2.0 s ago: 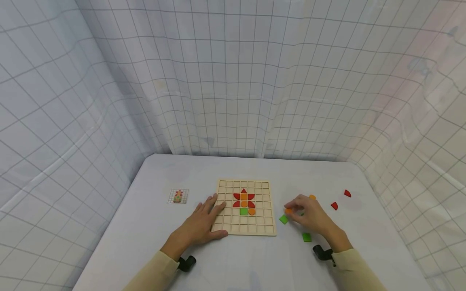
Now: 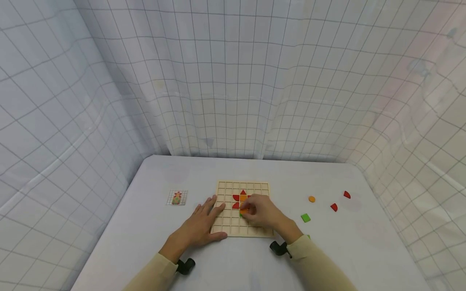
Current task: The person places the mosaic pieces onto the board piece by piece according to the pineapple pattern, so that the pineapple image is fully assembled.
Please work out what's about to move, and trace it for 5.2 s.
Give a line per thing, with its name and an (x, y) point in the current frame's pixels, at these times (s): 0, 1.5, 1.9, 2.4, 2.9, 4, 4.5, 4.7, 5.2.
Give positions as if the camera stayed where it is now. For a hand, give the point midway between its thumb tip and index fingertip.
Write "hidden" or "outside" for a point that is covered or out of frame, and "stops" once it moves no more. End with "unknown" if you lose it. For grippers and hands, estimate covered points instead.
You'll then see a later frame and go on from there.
right hand: (235, 212) (226, 215) (232, 212) (249, 206) (274, 201) (300, 199) (300, 200) (300, 200) (296, 200)

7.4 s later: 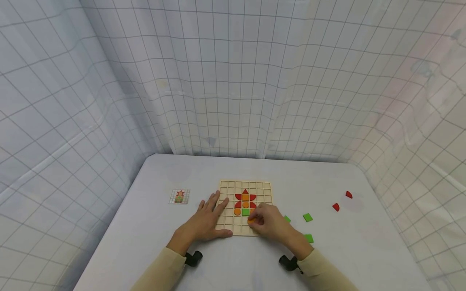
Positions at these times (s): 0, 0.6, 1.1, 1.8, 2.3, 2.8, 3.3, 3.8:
right hand: (241, 223) (238, 224) (236, 222) (244, 221) (258, 220) (271, 218) (275, 220) (276, 220)

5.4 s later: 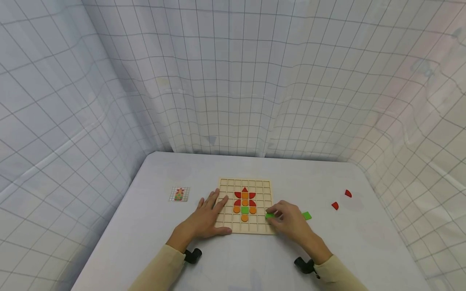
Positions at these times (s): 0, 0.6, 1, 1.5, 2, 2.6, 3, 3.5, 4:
green square mosaic piece: (270, 216) (261, 219) (257, 221) (253, 219) stops
right hand: (260, 217) (250, 221) (247, 222) (245, 222) (244, 221) (255, 218) (266, 217) (281, 215) (291, 217)

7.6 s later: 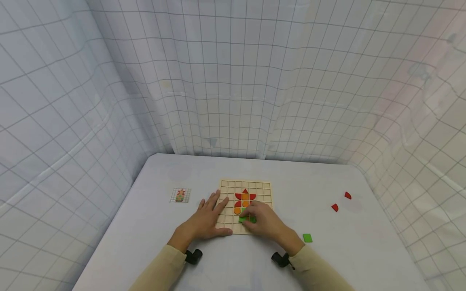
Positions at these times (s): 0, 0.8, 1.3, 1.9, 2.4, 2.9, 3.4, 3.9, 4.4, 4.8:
right hand: (234, 221) (230, 221) (228, 221) (230, 220) (239, 219) (253, 219) (268, 224) (283, 231) (294, 236) (295, 237)

